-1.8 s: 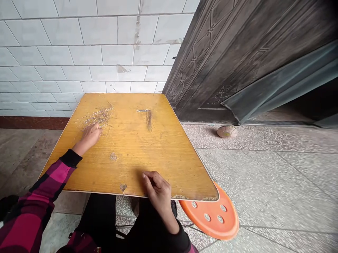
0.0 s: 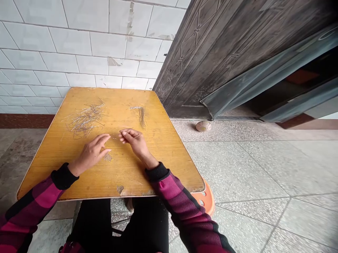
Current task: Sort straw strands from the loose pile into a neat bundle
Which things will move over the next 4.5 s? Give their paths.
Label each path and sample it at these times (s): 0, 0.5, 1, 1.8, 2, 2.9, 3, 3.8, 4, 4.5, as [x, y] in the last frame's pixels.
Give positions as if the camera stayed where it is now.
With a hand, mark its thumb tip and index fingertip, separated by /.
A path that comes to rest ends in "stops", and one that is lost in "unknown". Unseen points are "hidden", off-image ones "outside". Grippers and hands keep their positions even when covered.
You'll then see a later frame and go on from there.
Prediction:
thin straw strand: [117, 136] [125, 127] [120, 135] [118, 137] [119, 136] [115, 160] [114, 160] [119, 147] [120, 152] [124, 154]
left hand: [109, 150]/[113, 140] [100, 144]/[102, 143] [108, 146]/[109, 142] [102, 139]/[100, 140] [102, 140]/[100, 141] [111, 153]/[108, 158] [110, 154]/[107, 157] [118, 163]/[117, 166] [119, 166]/[119, 168] [110, 155]/[114, 157]
right hand: [122, 132]/[120, 133] [130, 129]/[130, 127] [121, 135]/[120, 135] [122, 136]/[121, 136] [123, 134]/[123, 134] [109, 154]/[110, 158] [110, 153]/[109, 157] [116, 139]/[115, 139] [118, 139]/[116, 143] [116, 148]/[115, 156]

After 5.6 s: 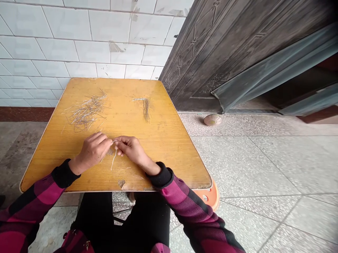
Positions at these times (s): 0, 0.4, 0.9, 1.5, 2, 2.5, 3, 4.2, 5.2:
thin straw strand: [116, 146] [119, 143] [124, 138] [115, 149] [119, 146] [115, 141] [108, 136] [109, 149] [112, 152]
left hand: [110, 143]/[110, 148] [109, 141]/[108, 144] [106, 141]/[104, 145] [112, 150]/[111, 155] [105, 139]/[105, 146] [113, 142]/[110, 150] [108, 136]/[101, 144] [100, 131]/[94, 137] [104, 137]/[100, 143]
right hand: [114, 143]/[111, 144] [118, 143]/[112, 144] [124, 139]/[121, 142] [116, 148]/[114, 151] [116, 146]/[118, 149] [114, 150]/[113, 142] [114, 146]/[114, 151] [116, 173]/[112, 176] [113, 172]/[110, 172]

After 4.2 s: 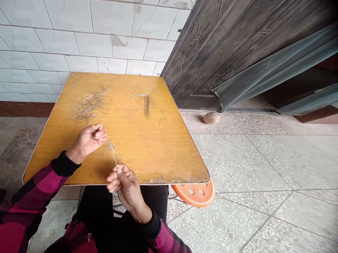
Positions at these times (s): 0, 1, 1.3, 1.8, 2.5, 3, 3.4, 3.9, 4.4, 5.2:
thin straw strand: [110, 143] [113, 146] [112, 149] [120, 146] [123, 145] [121, 146] [119, 145] [119, 145] [117, 146] [116, 152]
left hand: [102, 126]/[96, 131] [106, 132]/[102, 138] [109, 135]/[103, 140] [117, 142]/[111, 150] [116, 146]/[117, 148] [116, 144]/[115, 149] [113, 141]/[114, 146] [114, 141]/[116, 145] [111, 140]/[113, 145] [108, 135]/[111, 139]
right hand: [118, 167]/[114, 171] [115, 166]/[112, 166] [112, 169]/[112, 172] [118, 153]/[118, 153] [121, 147]/[119, 142] [119, 149]/[118, 139] [119, 151]/[115, 144] [118, 151]/[118, 139] [116, 153]/[115, 142] [118, 182]/[114, 169]

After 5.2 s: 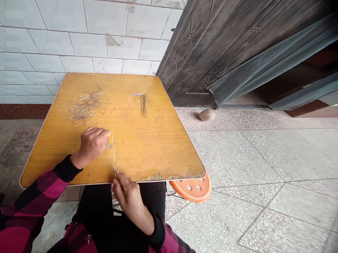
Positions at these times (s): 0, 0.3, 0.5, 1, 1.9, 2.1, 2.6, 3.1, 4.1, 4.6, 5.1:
thin straw strand: [114, 151] [117, 148] [119, 147] [117, 145] [124, 151] [123, 151] [120, 147] [114, 145] [137, 159] [143, 138] [142, 141]
left hand: [106, 135]/[109, 139] [112, 140]/[115, 141] [114, 142]/[115, 144] [114, 142]/[114, 146] [116, 144]/[117, 143] [114, 142]/[116, 144] [112, 139]/[114, 141] [107, 135]/[110, 140] [113, 137]/[116, 125] [112, 138]/[114, 130] [105, 134]/[105, 135]
right hand: [116, 181]/[112, 168] [128, 161]/[126, 154] [118, 149]/[118, 146] [120, 148]/[117, 147] [124, 147]/[121, 141] [123, 149]/[120, 143] [117, 151]/[117, 140] [118, 160]/[113, 148] [136, 171]/[134, 161] [144, 151]/[142, 144] [149, 162]/[151, 155]

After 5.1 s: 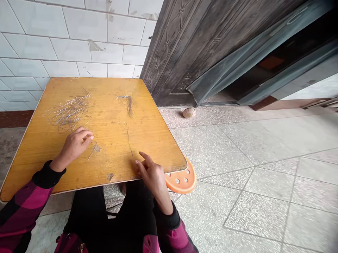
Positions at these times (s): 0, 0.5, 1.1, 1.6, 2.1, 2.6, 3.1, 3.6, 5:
thin straw strand: [92, 153] [90, 146] [111, 152] [107, 141] [100, 151] [95, 155] [97, 152] [96, 151] [94, 155]
left hand: [93, 137]/[93, 138] [89, 151]/[88, 156] [83, 142]/[77, 149] [101, 159]/[97, 163] [96, 139]/[96, 153] [101, 152]/[94, 160] [99, 151]/[90, 157] [95, 146]/[84, 151] [92, 143]/[83, 150]
right hand: [136, 160]/[138, 153] [134, 167]/[132, 162] [109, 154]/[108, 145] [109, 142]/[105, 143] [104, 167]/[101, 165] [100, 172]/[103, 157] [101, 167]/[98, 160] [103, 177]/[98, 175] [96, 174]/[99, 169]

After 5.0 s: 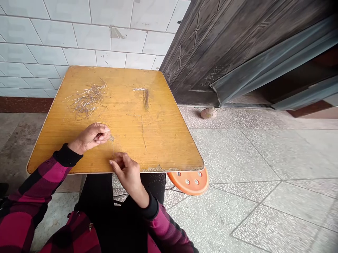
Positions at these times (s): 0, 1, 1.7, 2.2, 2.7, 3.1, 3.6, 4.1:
thin straw strand: [111, 143] [113, 142] [116, 146] [117, 146] [113, 147] [111, 148] [117, 152] [137, 149]
left hand: [110, 131]/[100, 137] [113, 132]/[103, 138] [112, 138]/[108, 142] [113, 135]/[107, 139] [112, 135]/[106, 138] [109, 134]/[104, 137] [110, 136]/[109, 140] [112, 130]/[114, 136]
right hand: [111, 162]/[113, 158] [117, 160]/[112, 155] [123, 161]/[118, 159] [119, 163]/[117, 151] [114, 169]/[114, 146] [112, 176]/[111, 153] [120, 184]/[117, 169] [136, 158]/[133, 148]

